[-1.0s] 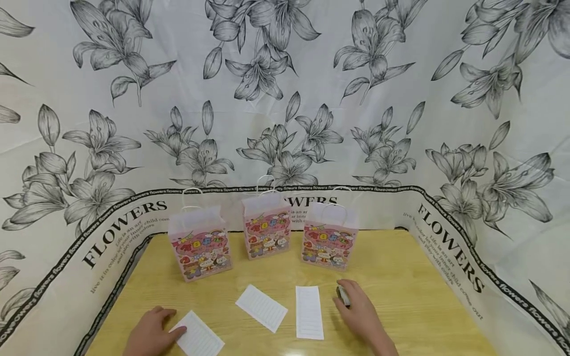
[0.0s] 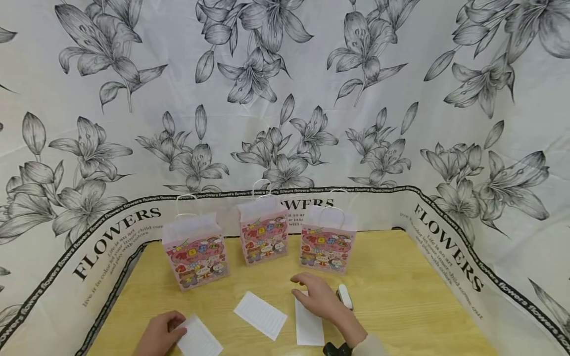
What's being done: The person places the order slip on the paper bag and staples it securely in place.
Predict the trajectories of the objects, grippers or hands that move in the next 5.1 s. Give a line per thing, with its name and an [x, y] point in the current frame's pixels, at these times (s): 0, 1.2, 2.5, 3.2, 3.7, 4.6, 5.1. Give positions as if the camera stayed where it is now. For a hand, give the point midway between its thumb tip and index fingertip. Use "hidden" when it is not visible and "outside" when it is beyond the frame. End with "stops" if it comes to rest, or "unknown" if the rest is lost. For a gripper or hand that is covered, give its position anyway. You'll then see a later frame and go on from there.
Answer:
white order slip: [199, 339] [179, 277] [194, 253] [196, 253] [200, 253] stops
left hand: [198, 323] [183, 260] [190, 240] [190, 239] [183, 232] [193, 253] [188, 232]
right hand: [300, 285] [233, 230] [211, 222] [210, 225] [212, 227] stops

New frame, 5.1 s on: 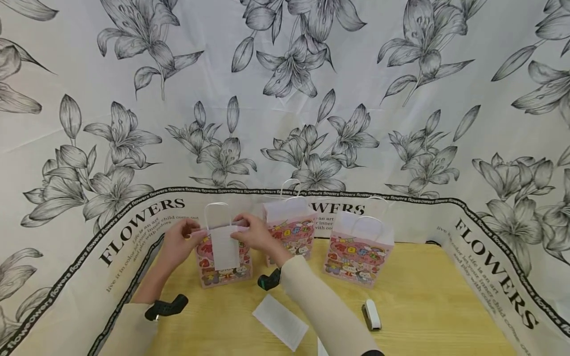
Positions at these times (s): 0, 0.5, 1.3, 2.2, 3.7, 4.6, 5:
small white stapler: [371, 314] [371, 314] [371, 314] [371, 314] hidden [324, 282] [274, 261]
left hand: [213, 229] [224, 239] stops

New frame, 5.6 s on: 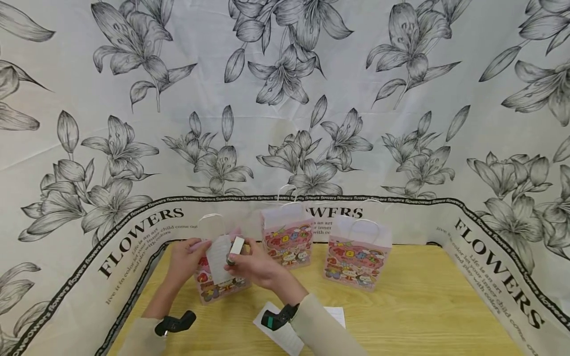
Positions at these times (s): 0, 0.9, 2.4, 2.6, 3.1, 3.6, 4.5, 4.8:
small white stapler: [237, 248] [216, 237] [217, 242] stops
right hand: [244, 244] [221, 240] [224, 248] [224, 246] [226, 248] [227, 250] [232, 255] [233, 255]

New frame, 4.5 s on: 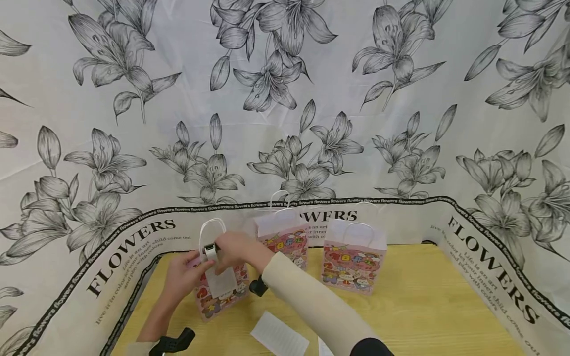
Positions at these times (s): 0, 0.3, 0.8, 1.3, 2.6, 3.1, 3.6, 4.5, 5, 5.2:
white order slip: [220, 278] [220, 277] [220, 278] [222, 280] [220, 273] [218, 266] stops
small white stapler: [211, 252] [211, 253] [211, 255] [212, 256] [207, 243] [256, 241] [314, 277] [370, 312] [372, 327] [372, 331]
pink cartoon paper bag: [221, 285] [221, 285] [221, 285] [222, 289] [220, 283] [218, 275] stops
left hand: [222, 255] [222, 255] [224, 258] [225, 258] [217, 258] [217, 251] [198, 247] [219, 312] [235, 328] [243, 330]
right hand: [225, 264] [227, 264] [225, 265] [225, 265] [219, 243] [261, 242] [319, 270] [369, 301] [371, 315] [372, 320]

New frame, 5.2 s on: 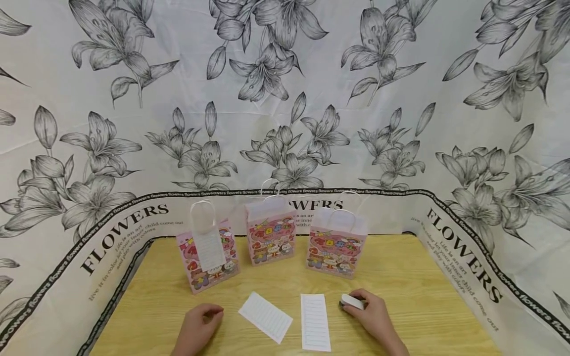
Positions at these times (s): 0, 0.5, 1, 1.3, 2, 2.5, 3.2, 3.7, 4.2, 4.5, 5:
white order slip: [265, 317] [265, 317] [265, 317] [265, 315] [264, 314] [262, 315] [253, 302] [255, 266] [267, 249] stops
pink cartoon paper bag: [271, 232] [271, 232] [271, 232] [271, 232] [271, 232] [271, 232] [271, 232] [272, 231] [266, 237] [268, 243] [268, 248]
left hand: [233, 309] [248, 304] [251, 308] [251, 303] [257, 302] [255, 300] [256, 276] [262, 252] [271, 237] stops
right hand: [353, 300] [354, 303] [358, 294] [344, 289] [306, 287] [301, 279] [301, 223] [299, 213] [296, 219] [295, 221] [288, 220]

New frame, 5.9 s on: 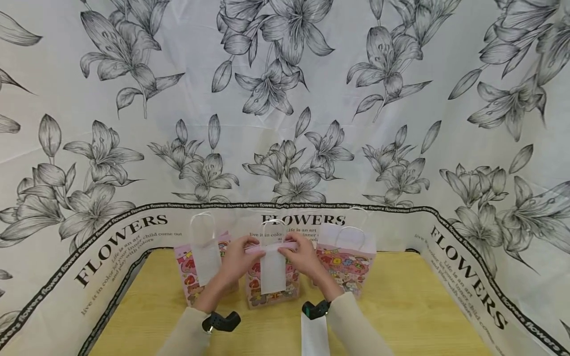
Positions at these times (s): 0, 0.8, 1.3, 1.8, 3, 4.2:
right hand: [289, 245] [290, 250] [289, 250] [288, 248] [291, 248] [370, 340]

